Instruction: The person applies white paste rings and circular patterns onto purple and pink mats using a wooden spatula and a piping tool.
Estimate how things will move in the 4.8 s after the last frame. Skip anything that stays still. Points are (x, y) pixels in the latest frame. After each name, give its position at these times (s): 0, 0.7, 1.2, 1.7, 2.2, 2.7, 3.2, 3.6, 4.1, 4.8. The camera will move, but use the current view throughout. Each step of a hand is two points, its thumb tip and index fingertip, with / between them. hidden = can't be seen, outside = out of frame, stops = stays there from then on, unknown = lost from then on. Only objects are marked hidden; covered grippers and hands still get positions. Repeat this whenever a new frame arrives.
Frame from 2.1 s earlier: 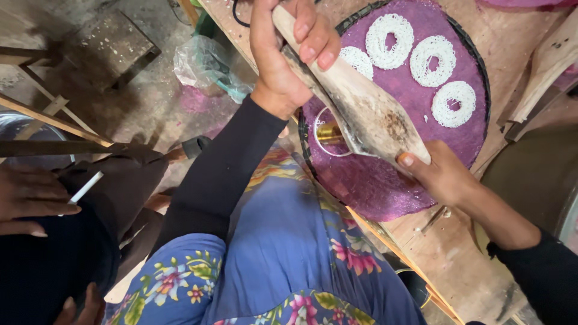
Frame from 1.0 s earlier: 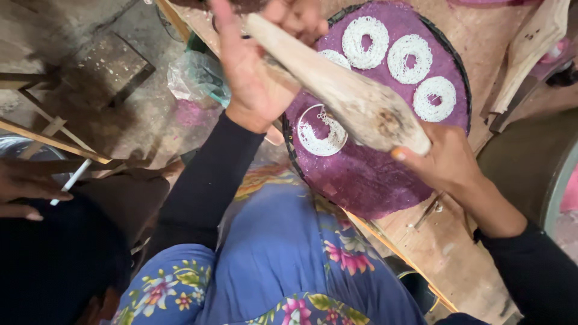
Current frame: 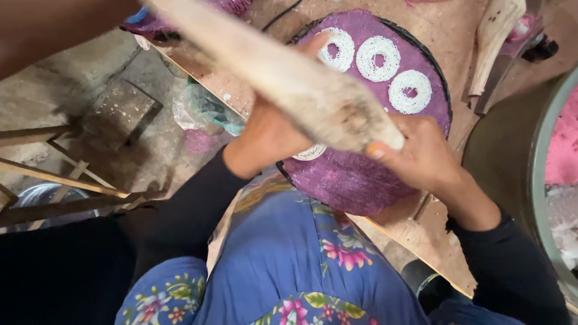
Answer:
wooden press lever with white plunger: (325, 107) (307, 137) (307, 139) (266, 119) (269, 118) (274, 119) (273, 124) (277, 125) (280, 126) (378, 176)
wooden press base with brass cylinder: (248, 81) (217, 115) (203, 114) (135, 108) (135, 107) (144, 110) (152, 113) (155, 113) (160, 115) (333, 155)
left hand: (344, 119)/(320, 41) (334, 154)/(332, 121) (335, 155)/(332, 127) (298, 150)/(277, 91) (303, 140)/(278, 89) (304, 143)/(279, 91) (307, 150)/(284, 96) (307, 150)/(288, 97) (306, 149)/(285, 98) (373, 143)/(367, 131)
right hand: (372, 149)/(374, 127) (351, 178)/(362, 155) (349, 180)/(363, 159) (362, 169)/(355, 154) (376, 189)/(361, 180) (375, 191)/(363, 180) (374, 193)/(365, 179) (376, 195)/(366, 177) (417, 147)/(413, 144) (500, 25)/(458, 54)

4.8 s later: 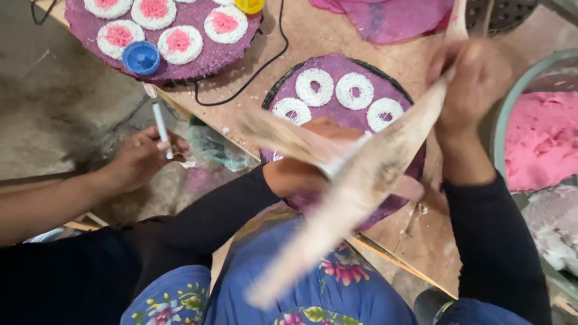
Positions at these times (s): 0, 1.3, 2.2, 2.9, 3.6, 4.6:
wooden press lever with white plunger: (366, 181) (333, 90) (298, 66) (314, 71) (455, 84) (448, 69)
wooden press base with brass cylinder: (325, 161) (267, 204) (279, 153) (278, 157) (442, 147) (462, 133)
wooden-handled metal spatula: hidden outside outside outside outside (522, 228)
left hand: (360, 150)/(354, 138) (280, 136)/(281, 110) (266, 124)/(279, 99) (269, 126)/(288, 100) (481, 132)/(462, 94) (508, 99)/(461, 51)
right hand: (456, 51)/(427, 76) (456, 165)/(460, 141) outside (570, 311)/(556, 296) (557, 273)/(554, 253) (461, 213)/(475, 201)

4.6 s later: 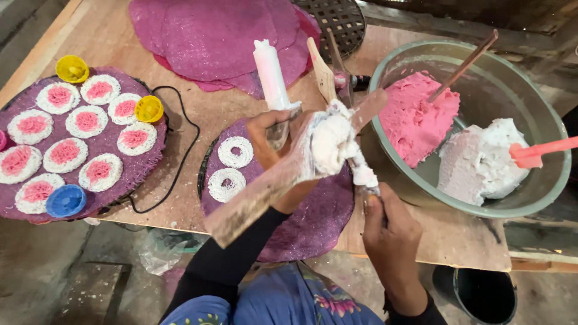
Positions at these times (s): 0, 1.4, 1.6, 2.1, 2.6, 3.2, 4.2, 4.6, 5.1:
wooden press lever with white plunger: (280, 117) (332, 202) (376, 165) (331, 157) (311, 145) (283, 171) (275, 186) (314, 153) (253, 151)
wooden press base with brass cylinder: (316, 149) (235, 139) (242, 168) (280, 218) (258, 182) (269, 199) (267, 211) (293, 182) (234, 191)
left hand: (325, 116)/(280, 104) (264, 142)/(264, 126) (267, 166)/(241, 147) (296, 228)/(282, 209) (266, 208)/(255, 172) (158, 151)/(189, 151) (166, 160)/(195, 171) (276, 216)/(266, 161) (256, 182)/(235, 159)
right hand: (374, 197)/(377, 183) (355, 185)/(307, 175) (397, 162)/(351, 160) (320, 224)/(329, 162) (345, 197)/(317, 193) (355, 183)/(349, 193) (333, 194)/(341, 205) (358, 187)/(345, 200) (278, 227)/(262, 215)

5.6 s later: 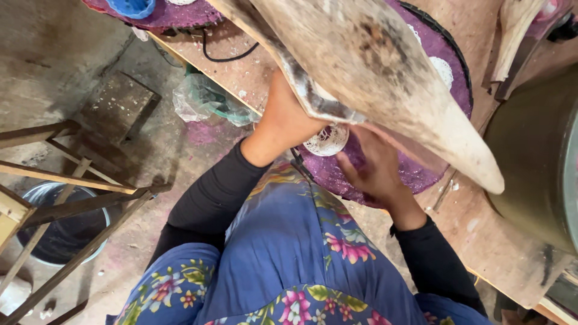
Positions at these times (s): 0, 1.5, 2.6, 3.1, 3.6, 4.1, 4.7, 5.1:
wooden press lever with white plunger: (361, 54) (336, 25) (326, 16) (488, 133) (479, 120) (419, 114) (413, 121) (421, 107)
wooden press base with brass cylinder: (312, 97) (297, 74) (306, 75) (432, 136) (423, 138) (386, 135) (385, 139) (377, 101)
thin white ring mold: (325, 135) (386, 115) stops
round tray with purple mat and white rings: (379, 101) (379, 101) (382, 99) (395, 106) stops
left hand: (351, 103)/(340, 62) (346, 86)/(325, 39) (354, 83)/(333, 36) (437, 163)/(459, 115) outside/(435, 2) outside/(355, 30) outside/(345, 43) outside/(350, 32)
right hand: (334, 155)/(344, 122) (341, 167)/(338, 154) (382, 204)/(373, 184) (509, 240)/(466, 171) (519, 178)/(445, 175) (466, 150)/(431, 169) (452, 150)/(438, 180) (454, 145)/(465, 173)

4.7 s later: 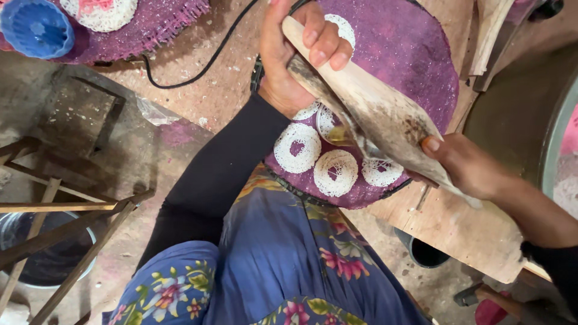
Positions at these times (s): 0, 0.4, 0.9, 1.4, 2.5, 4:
wooden press lever with white plunger: (384, 116) (391, 101) (367, 105) (433, 96) (262, 50) (524, 51)
wooden press base with brass cylinder: (357, 135) (346, 97) (333, 118) (392, 103) (261, 104) (489, 51)
thin white ring mold: (340, 123) (340, 123) (340, 123) (340, 123) (409, 90) (365, 133)
round tray with purple mat and white rings: (357, 101) (357, 101) (357, 101) (357, 101) (357, 101) (345, 86)
left hand: outside/(303, 41) outside/(308, 28) outside/(281, 28) (357, 88)/(367, 65) (311, 104)/(283, 59) (276, 164)/(280, 159)
right hand: (426, 140)/(416, 168) (427, 134)/(441, 160) (405, 131)/(418, 163) (469, 142)/(435, 157) (375, 120)/(407, 57) (463, 96)/(451, 90)

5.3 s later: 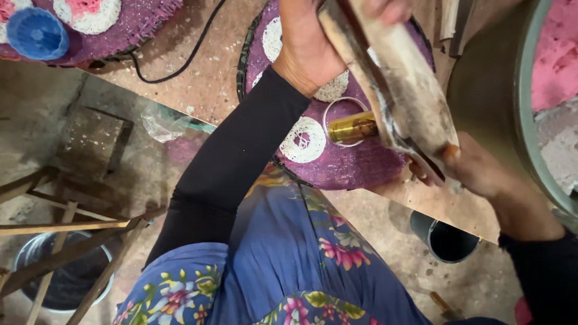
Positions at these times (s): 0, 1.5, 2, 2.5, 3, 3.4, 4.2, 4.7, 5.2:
wooden press lever with white plunger: (411, 95) (377, 94) (395, 110) (419, 84) (364, 124) (470, 124) (356, 76) (392, 76) (327, 82)
wooden press base with brass cylinder: (384, 122) (327, 80) (328, 74) (377, 66) (298, 67) (368, 188) (320, 210) (374, 201) (318, 196)
left hand: outside/(340, 6) outside/(300, 25) (357, 96)/(357, 81) (344, 93)/(347, 81) (391, 131)/(406, 93) (350, 149)/(358, 131) (314, 158)/(337, 127) (377, 154)/(390, 158) (303, 151)/(288, 125)
right hand: (448, 153)/(417, 162) (411, 121)/(420, 132) (427, 135)/(422, 132) (453, 120)/(433, 119) (472, 103)/(478, 55) (451, 95)/(500, 49) (446, 132)/(477, 112) outside outside

